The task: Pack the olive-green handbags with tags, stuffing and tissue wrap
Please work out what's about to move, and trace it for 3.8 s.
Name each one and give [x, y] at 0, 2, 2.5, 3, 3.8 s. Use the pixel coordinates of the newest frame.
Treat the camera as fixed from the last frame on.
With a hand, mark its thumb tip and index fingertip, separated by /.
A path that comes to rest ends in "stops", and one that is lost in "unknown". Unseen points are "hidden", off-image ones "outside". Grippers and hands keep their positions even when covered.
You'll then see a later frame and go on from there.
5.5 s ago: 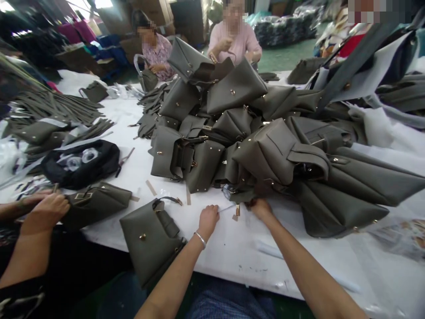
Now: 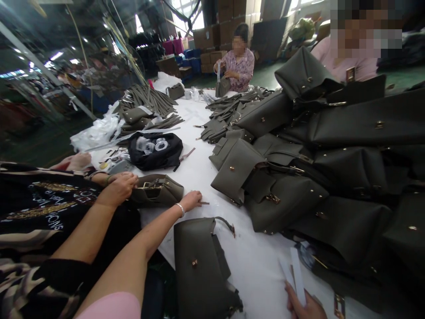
bunch of white paper strips: [294, 276] [281, 314] [283, 291] hidden hidden
brown and white cardboard strip: [204, 203] [184, 224] [238, 312] outside hidden
left hand: [203, 204]/[203, 199] [186, 228]/[183, 229] unknown
right hand: [286, 283]/[291, 308] outside/[260, 315] outside/[259, 306] unknown

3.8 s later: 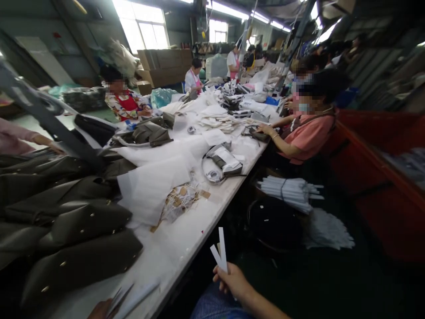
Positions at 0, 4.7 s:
bunch of white paper strips: [220, 253] [234, 178]
right hand: [214, 265]/[215, 269] [270, 175]/[267, 175]

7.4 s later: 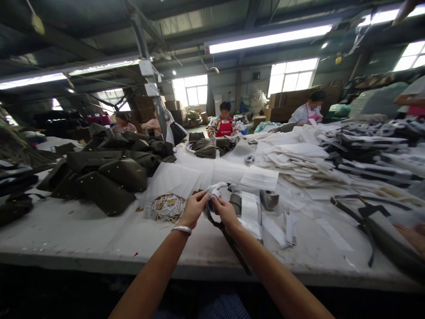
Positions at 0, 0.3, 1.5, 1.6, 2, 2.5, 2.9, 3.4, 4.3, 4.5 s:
olive handbag wrapped in white tissue: [238, 213] [222, 213] [223, 230] [222, 229] [222, 227] [224, 227] [217, 226] [218, 216] [209, 219] [208, 220]
left hand: [213, 194]/[213, 191] [223, 182]/[220, 176] [209, 209]/[210, 205] [213, 205]/[212, 201] [215, 207]/[213, 199] [220, 209]/[217, 200] [209, 203]/[204, 198] [211, 195]/[203, 189] [200, 198]/[197, 193] [199, 198]/[196, 192]
right hand: [212, 195]/[211, 205] [227, 184]/[221, 196] [224, 211]/[216, 216] [224, 210]/[217, 219] [220, 210]/[212, 215] [220, 210]/[214, 215] [250, 209]/[247, 217] [291, 230]/[294, 231] [298, 232]/[297, 237] [290, 216]/[287, 216]

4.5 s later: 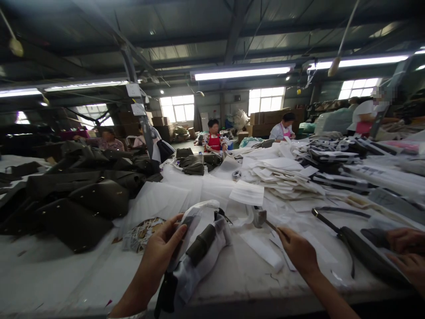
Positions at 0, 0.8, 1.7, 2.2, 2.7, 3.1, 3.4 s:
brown and white cardboard strip: [272, 227] [201, 232] [194, 226] [184, 222] [204, 242] [194, 233] [193, 233]
left hand: [187, 224]/[184, 216] [187, 226]/[186, 219] [191, 232]/[190, 221] [192, 231]/[173, 213] [189, 235]/[186, 224] [193, 239]/[191, 230] [189, 241]/[191, 233]
right hand: [278, 231]/[275, 231] [204, 232]/[202, 240] [199, 229]/[192, 229] [198, 230]/[193, 228] [211, 228]/[197, 232] [194, 240]/[190, 233] [192, 239]/[189, 235]

